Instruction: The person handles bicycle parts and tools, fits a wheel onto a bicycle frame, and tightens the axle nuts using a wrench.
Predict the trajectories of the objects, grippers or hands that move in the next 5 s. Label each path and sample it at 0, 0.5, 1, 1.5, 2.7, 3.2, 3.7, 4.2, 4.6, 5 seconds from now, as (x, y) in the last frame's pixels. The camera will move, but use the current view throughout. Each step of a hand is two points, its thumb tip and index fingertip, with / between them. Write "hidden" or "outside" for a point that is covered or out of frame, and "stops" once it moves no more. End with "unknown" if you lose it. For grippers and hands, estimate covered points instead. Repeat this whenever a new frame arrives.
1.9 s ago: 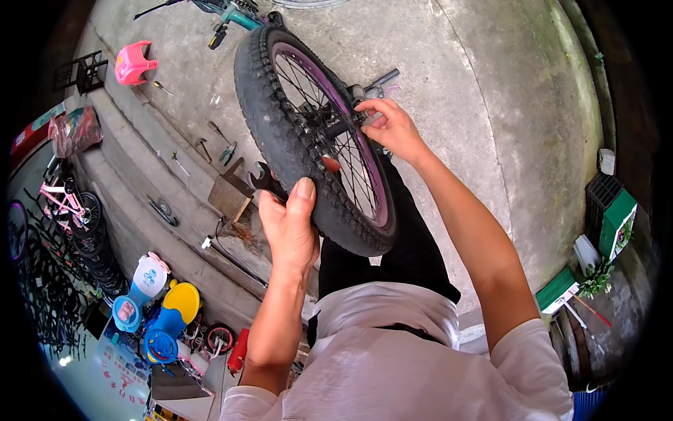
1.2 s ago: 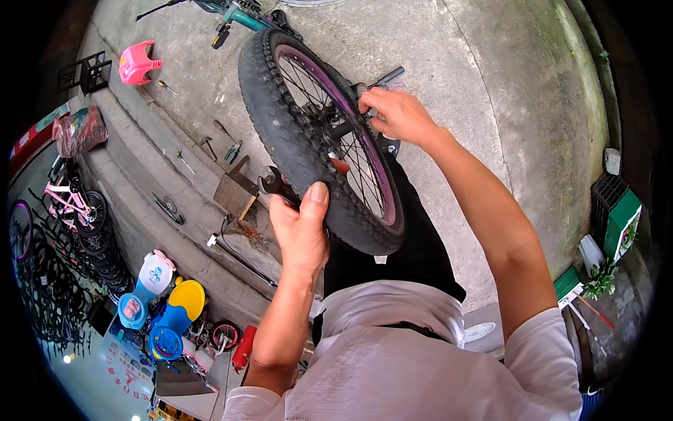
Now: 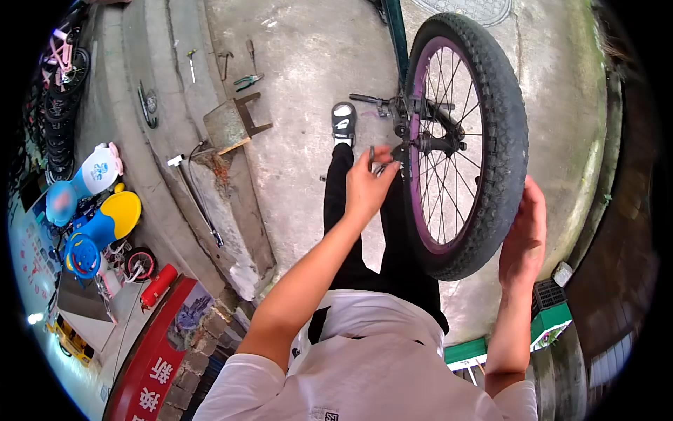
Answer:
bicycle wheel with purple rim: (461, 144) (463, 145) (464, 148) (464, 147) (462, 144) (464, 147) (465, 145) (466, 143) (448, 150) (403, 140)
dark open-ended wrench: (372, 160) (403, 147) (398, 146) (391, 141) (383, 154) (384, 156) (382, 158) (390, 143) (380, 143) (375, 143)
small axle nut: (399, 151) (415, 145) (411, 142) (409, 141) (407, 141) (407, 142) (407, 143) (410, 146) hidden hidden
left hand: (395, 165)/(385, 149) (410, 149)/(406, 136) (402, 151)/(404, 135) (405, 148)/(398, 137) (404, 138)/(402, 143) (403, 138)/(401, 141) (401, 137)/(400, 142) (407, 146)/(403, 143) (399, 145)/(396, 143) (392, 138)/(389, 145)
right hand: (535, 241)/(519, 172) (469, 220)/(512, 166) (462, 222)/(504, 170) (456, 226)/(499, 172) (454, 243)/(500, 191) (451, 244)/(497, 192) (456, 240)/(501, 186) (544, 217)/(520, 184) (477, 141)/(462, 143) (458, 147)/(448, 150)

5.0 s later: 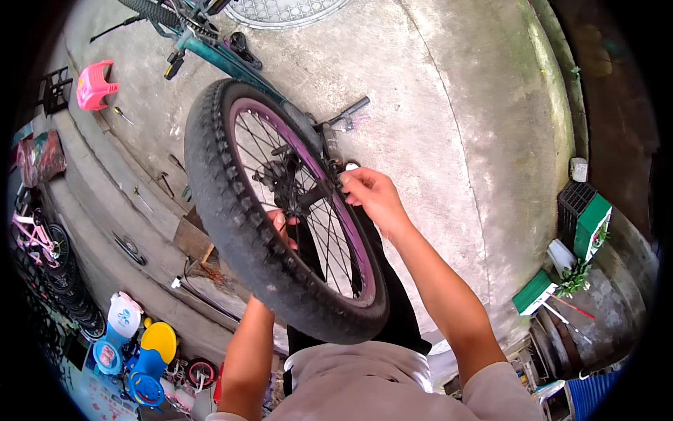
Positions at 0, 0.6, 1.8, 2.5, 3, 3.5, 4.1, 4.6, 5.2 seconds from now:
bicycle wheel with purple rim: (286, 208) (279, 213) (284, 210) (361, 170) (356, 163) (352, 164) (354, 164) (354, 167) (356, 172)
dark open-ended wrench: (271, 222) (266, 227) hidden (279, 222) (295, 203) (281, 215) (292, 243) stops
small axle nut: (341, 184) (339, 181) (340, 180) (357, 173) (357, 170) (356, 172) (360, 173) (353, 178) (352, 179)
left hand: (276, 212)/(283, 215) (276, 218)/(283, 218) (275, 220)/(285, 220) (289, 215)/(293, 210) (299, 206)/(297, 207) (285, 204)/(299, 209) (291, 204)/(286, 213) (292, 208)/(287, 217) (290, 210)/(286, 218)
right hand: (343, 177)/(338, 184) (344, 176)/(337, 182) (345, 174)/(340, 178) (412, 166)/(402, 155) (361, 170)/(362, 168) (362, 171)/(362, 166) (368, 172)/(368, 164) (362, 175)/(368, 175) (366, 173)/(368, 168)

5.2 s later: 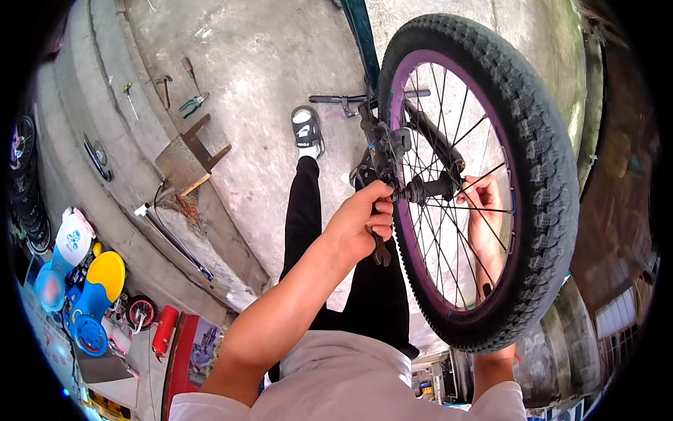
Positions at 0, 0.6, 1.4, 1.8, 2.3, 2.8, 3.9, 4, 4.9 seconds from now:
bicycle wheel with purple rim: (475, 184) (478, 184) (476, 187) (482, 217) (481, 221) (474, 213) (469, 217) (468, 218) (465, 290)
dark open-ended wrench: (376, 226) (376, 190) (374, 189) (381, 190) (387, 191) (363, 200) (371, 187) (373, 186) (359, 177)
small axle nut: (393, 194) (399, 190) (400, 193) (395, 193) (402, 191) (391, 190) (393, 186) (393, 185) (389, 178)
left hand: (391, 191)/(382, 198) (397, 187)/(390, 193) (396, 190)/(391, 187) (396, 202)/(389, 187) (390, 199)/(389, 184) (379, 200)/(372, 182) (392, 186)/(391, 186) (391, 187)/(389, 186) (386, 180)/(382, 175)
right hand: (469, 184)/(468, 179) (470, 181)/(465, 176) (528, 204)/(516, 186) (489, 319)/(563, 215) (492, 329)/(562, 215) (463, 336)/(550, 241) (496, 334)/(529, 235) (494, 331)/(530, 237) (492, 301)/(515, 220)

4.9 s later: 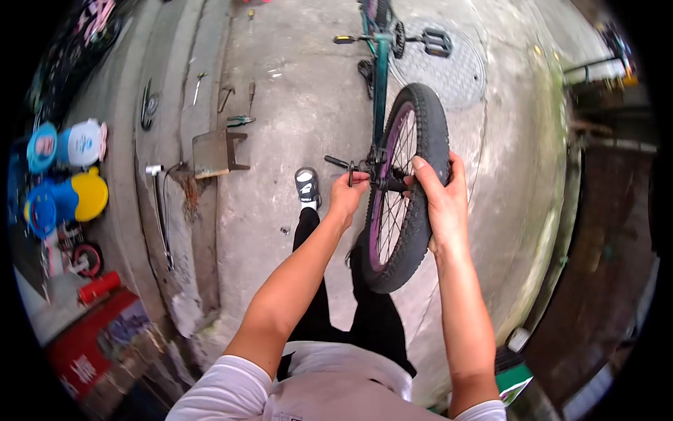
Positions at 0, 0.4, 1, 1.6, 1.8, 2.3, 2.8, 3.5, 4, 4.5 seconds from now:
bicycle wheel with purple rim: (406, 187) (395, 192) (394, 194) (396, 195) (397, 196) (403, 194) (432, 200) (425, 198) (424, 199) (433, 198)
dark open-ended wrench: (350, 175) (353, 181) (347, 183) (354, 182) (355, 182) (350, 184) (416, 201) (427, 175) (426, 178) (472, 225)
left hand: (367, 180)/(365, 179) (367, 174)/(365, 180) (363, 179)/(363, 174) (372, 180)/(371, 173) (370, 184)/(369, 177) (362, 185)/(363, 176) (420, 188)/(430, 170) (409, 178)/(433, 154) (416, 181)/(432, 160) (486, 242)/(501, 224)
right hand: (416, 160)/(433, 151) (418, 157)/(434, 148) (420, 159)/(433, 154) (419, 157)/(433, 151) (419, 157)/(432, 150) (433, 162)/(432, 154) (416, 186)/(411, 187) (416, 197)/(410, 195) (418, 204)/(413, 203) (493, 231)/(479, 205)

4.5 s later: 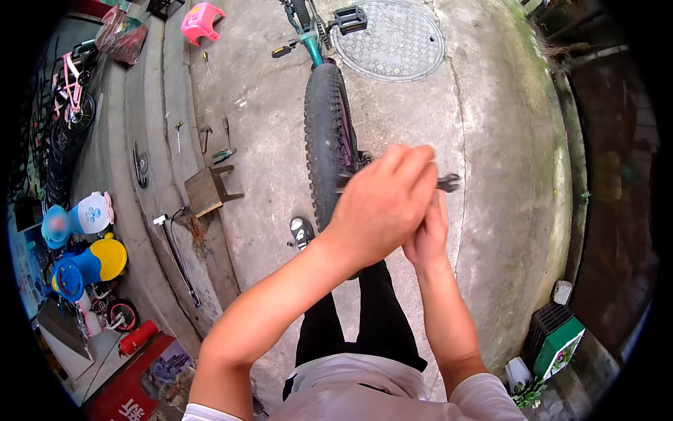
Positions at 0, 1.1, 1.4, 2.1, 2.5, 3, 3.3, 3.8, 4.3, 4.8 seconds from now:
dark open-ended wrench: (402, 183) (388, 150) (385, 141) (406, 186) (381, 198) (372, 137) (404, 134) (385, 186) (386, 141) (382, 169)
small axle nut: hidden (378, 169) (375, 168) (377, 168) (372, 167) (369, 167) (367, 165) (366, 168) (371, 168) (361, 165)
left hand: (422, 197)/(433, 170) (345, 117)/(326, 91) (346, 122)/(326, 96) (343, 117)/(328, 94) (343, 116)/(327, 92) unknown
right hand: (434, 183)/(413, 159) (373, 149)/(382, 149) (376, 127)/(386, 143) (411, 174)/(406, 182) (372, 200)/(376, 195) (364, 128)/(368, 137) (400, 124)/(398, 133) (373, 184)/(379, 177) (379, 130)/(380, 147) (369, 169)/(377, 161)

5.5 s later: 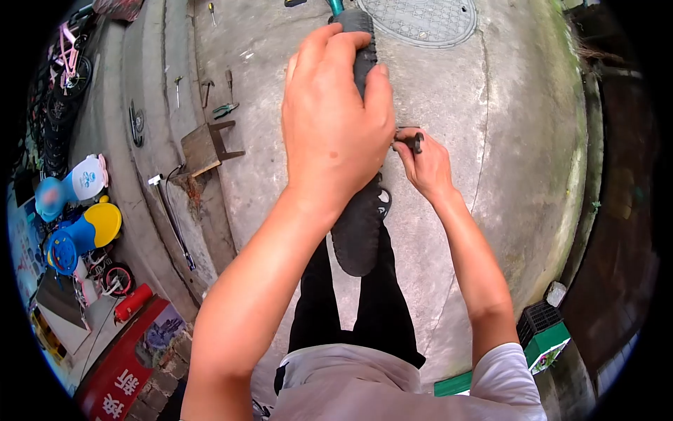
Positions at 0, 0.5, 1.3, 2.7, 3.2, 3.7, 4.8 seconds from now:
bicycle wheel with purple rim: (355, 143) (353, 140) hidden (352, 138) (353, 146) (351, 141) (336, 150)
dark open-ended wrench: (411, 142) (399, 107) (405, 180) (398, 96) (409, 114) (403, 111) (412, 285)
right hand: (393, 145)/(404, 135) (392, 95)/(394, 114) (389, 177)/(394, 162) (392, 95)/(393, 103) (407, 113)/(412, 113) (394, 114)/(400, 114) (386, 286)/(388, 279)

